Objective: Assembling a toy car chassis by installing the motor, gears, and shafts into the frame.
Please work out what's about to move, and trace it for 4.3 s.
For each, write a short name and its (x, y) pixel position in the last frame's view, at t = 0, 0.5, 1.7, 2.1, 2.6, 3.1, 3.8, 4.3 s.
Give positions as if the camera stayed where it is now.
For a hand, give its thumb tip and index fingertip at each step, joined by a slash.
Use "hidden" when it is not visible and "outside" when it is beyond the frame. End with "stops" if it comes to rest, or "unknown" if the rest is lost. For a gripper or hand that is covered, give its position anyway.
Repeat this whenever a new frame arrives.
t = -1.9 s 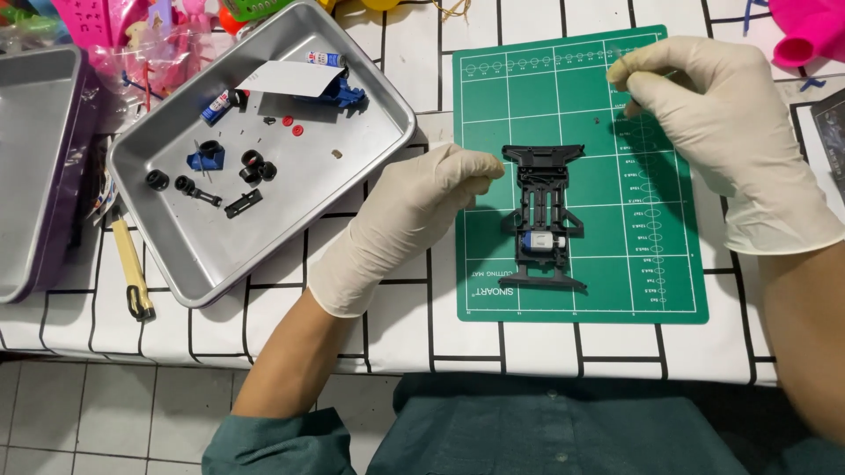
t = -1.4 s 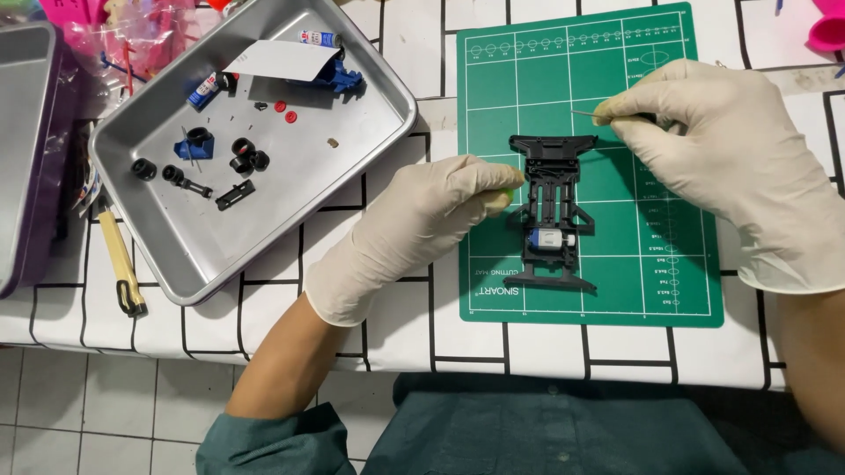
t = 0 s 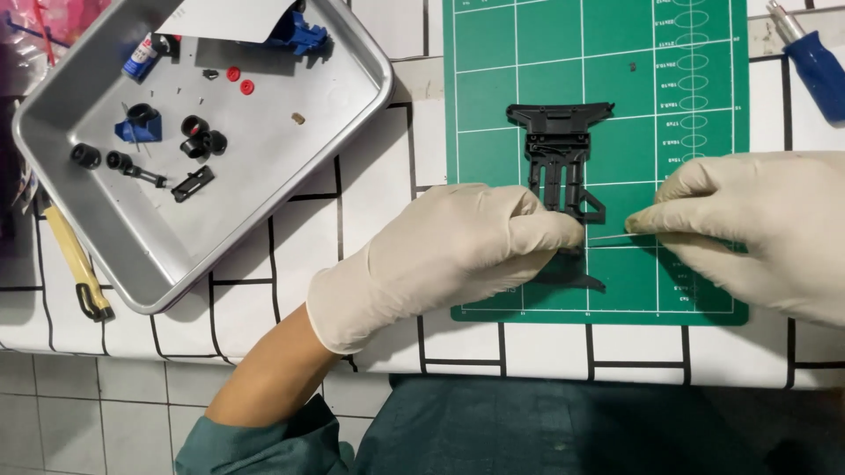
metal axle shaft with black wheel: (618, 235) (612, 251) (608, 251) (598, 251) (588, 248) (590, 249) (587, 249) (580, 249)
left hand: (551, 238)/(573, 233) (554, 233)/(563, 238) (569, 240)/(568, 244) (533, 291)/(558, 241) (523, 292)/(544, 244) (524, 290)/(547, 242) (531, 291)/(548, 249) (535, 291)/(546, 247)
right hand: (658, 235)/(629, 218) (653, 249)/(627, 236) (647, 251)/(626, 236) (644, 259)/(619, 243) (634, 263)/(608, 244) (634, 256)/(609, 242) (632, 254)/(609, 241) (631, 252)/(622, 251)

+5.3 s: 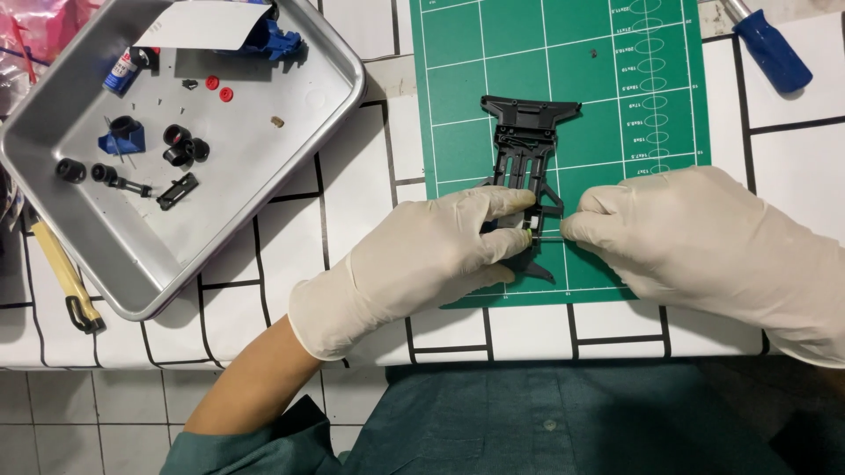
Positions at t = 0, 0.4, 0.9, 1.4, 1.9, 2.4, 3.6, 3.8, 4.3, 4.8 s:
left hand: (511, 273)/(520, 235) (509, 274)/(522, 232) (509, 274)/(522, 234) (508, 273)/(524, 234) (510, 276)/(522, 235) (512, 274)/(519, 236) (514, 271)/(531, 232) (513, 269)/(530, 230) (518, 273)/(514, 234) (489, 220)/(497, 208)
right hand: (614, 232)/(596, 238) (626, 236)/(597, 236) (636, 246)/(604, 243) (623, 236)/(593, 238) (627, 236)/(595, 239) (619, 235)/(594, 240) (583, 239)/(572, 233) (578, 240)/(571, 233) (570, 236)/(561, 227) (576, 232)/(555, 226)

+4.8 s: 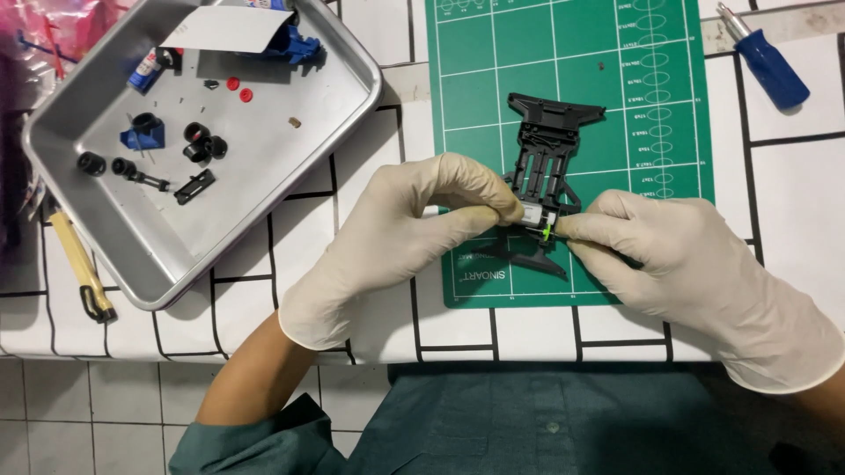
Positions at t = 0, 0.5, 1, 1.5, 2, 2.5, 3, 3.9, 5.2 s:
left hand: (499, 219)/(508, 208) (486, 218)/(488, 209) (520, 258)/(529, 186) (516, 232)/(543, 203) (517, 224)/(547, 211) (513, 220)/(538, 216) (496, 211)/(536, 216) (494, 211)/(536, 213) (505, 191)/(496, 176)
right hand: (581, 236)/(561, 229) (583, 237)/(561, 229) (591, 224)/(565, 225) (573, 226)/(561, 221) (569, 230)/(564, 220) (589, 254)/(575, 222) (588, 255)/(572, 224) (570, 250)/(561, 223) (568, 243)/(565, 219)

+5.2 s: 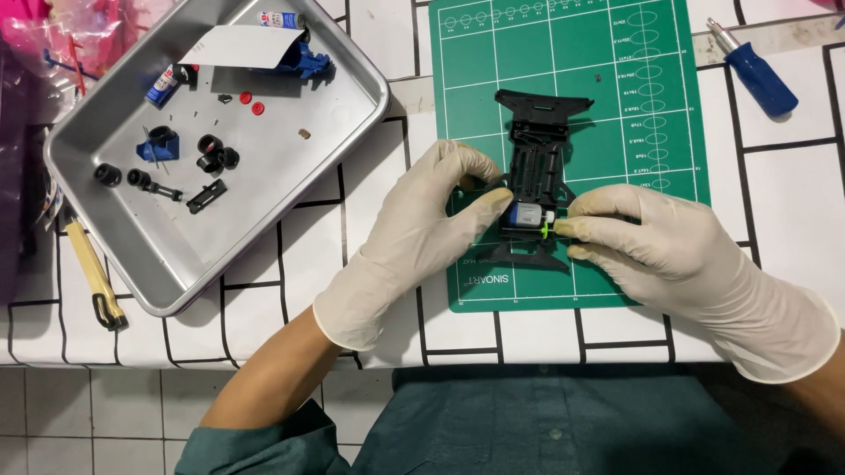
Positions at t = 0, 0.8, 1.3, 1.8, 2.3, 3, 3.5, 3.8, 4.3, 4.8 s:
black toy car chassis with motor: (535, 179) (525, 178) (523, 178) (519, 173) (520, 175) (519, 174) (521, 175) (515, 171) (510, 176) (510, 176)
metal axle shaft with black wheel: (553, 231) (559, 237) (561, 234) (578, 224) (574, 226) (574, 227) (573, 229) (570, 225) (565, 225) (561, 228)
left hand: (504, 196)/(495, 182) (550, 241)/(538, 185) (548, 243)/(531, 176) (549, 235)/(528, 169) (547, 237)/(529, 170) (547, 236)/(528, 176) (547, 236)/(530, 176) (540, 225)/(533, 176) stops
right hand: (566, 247)/(562, 223) (573, 249)/(566, 226) (574, 257)/(575, 225) (586, 256)/(581, 204) (579, 252)/(578, 209) (579, 252)/(579, 207) (577, 252)/(575, 210) (574, 246)/(574, 201) (568, 244)/(570, 204) (565, 247)/(567, 204)

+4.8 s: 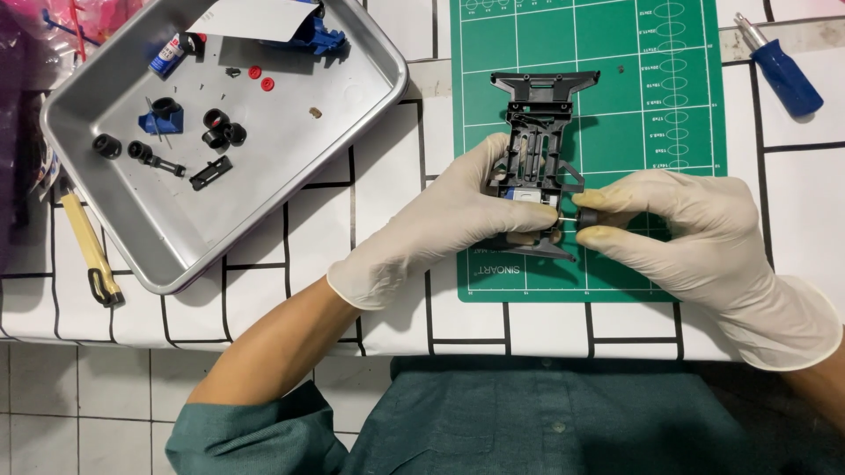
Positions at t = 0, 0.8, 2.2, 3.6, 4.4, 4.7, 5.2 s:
right hand: (582, 239)/(587, 195) (580, 232)/(584, 196) (577, 242)/(587, 199) (579, 246)/(589, 205) (576, 245)/(585, 210) stops

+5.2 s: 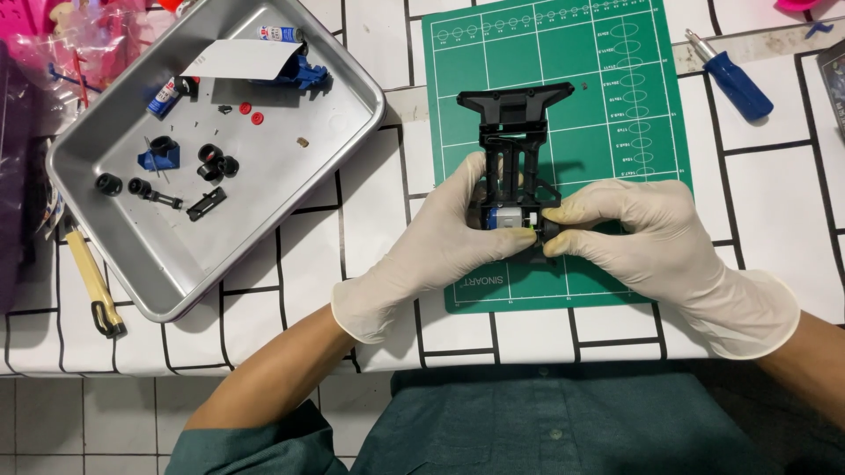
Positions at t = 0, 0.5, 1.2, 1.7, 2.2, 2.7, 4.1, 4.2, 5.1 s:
black toy car chassis with motor: (512, 175) (513, 175) (510, 174) (509, 169) (517, 167) (503, 150) stops
small lime green gear: (533, 227) (534, 227) (534, 226) (532, 224) (539, 222) (533, 198) stops
metal axle shaft with black wheel: (548, 230) (548, 228) (547, 227) (549, 220) (557, 220) (549, 193) stops
left hand: (533, 233)/(518, 188) (534, 233)/(518, 190) (533, 232)/(518, 189) (521, 202)/(516, 183) (501, 192)/(503, 146) (480, 173)/(505, 132) (481, 175)/(498, 148) stops
right hand: (546, 252)/(553, 222) (545, 250)/(554, 221) (548, 246)/(554, 212) (553, 245)/(556, 200) (565, 155)/(571, 81) (539, 171)/(527, 102) (548, 194)/(533, 159) (548, 195)/(534, 161) (551, 205)/(537, 170)

